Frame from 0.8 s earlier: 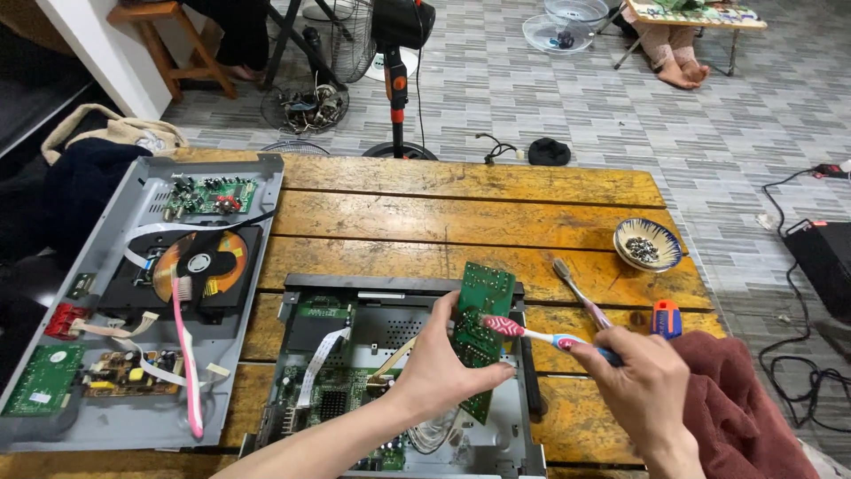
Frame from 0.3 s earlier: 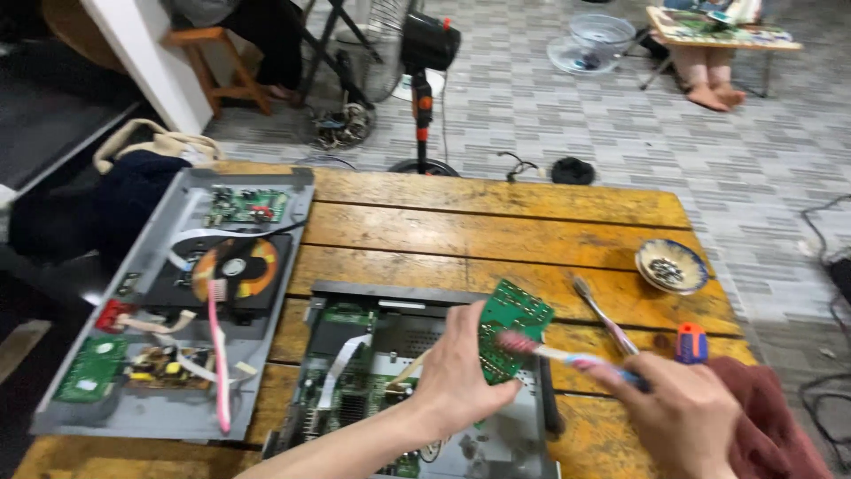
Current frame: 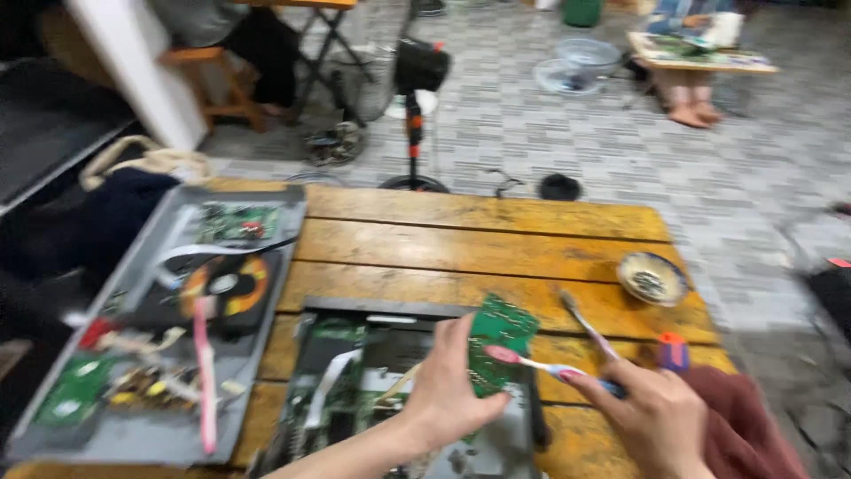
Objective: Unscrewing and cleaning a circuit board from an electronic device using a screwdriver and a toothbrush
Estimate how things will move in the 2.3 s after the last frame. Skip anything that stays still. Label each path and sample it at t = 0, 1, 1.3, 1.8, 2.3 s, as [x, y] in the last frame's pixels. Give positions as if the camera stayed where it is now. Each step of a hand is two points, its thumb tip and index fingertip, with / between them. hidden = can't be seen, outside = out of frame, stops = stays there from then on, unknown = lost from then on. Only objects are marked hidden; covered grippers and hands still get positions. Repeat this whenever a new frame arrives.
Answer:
green and tan circuit board: [497, 349] [455, 329] [451, 322] [466, 349] [492, 362]
pink, white and blue toothbrush: [561, 371] [546, 410] [563, 380] [547, 415] [582, 388]
left hand: [506, 394]/[480, 315] [430, 325]/[469, 346] [426, 323]/[459, 325] [436, 323]/[493, 385] [461, 330]/[526, 370]
right hand: [573, 382]/[604, 386] [549, 426]/[586, 414] [580, 389]/[602, 398] [564, 384]/[607, 401] [589, 364]/[605, 385]

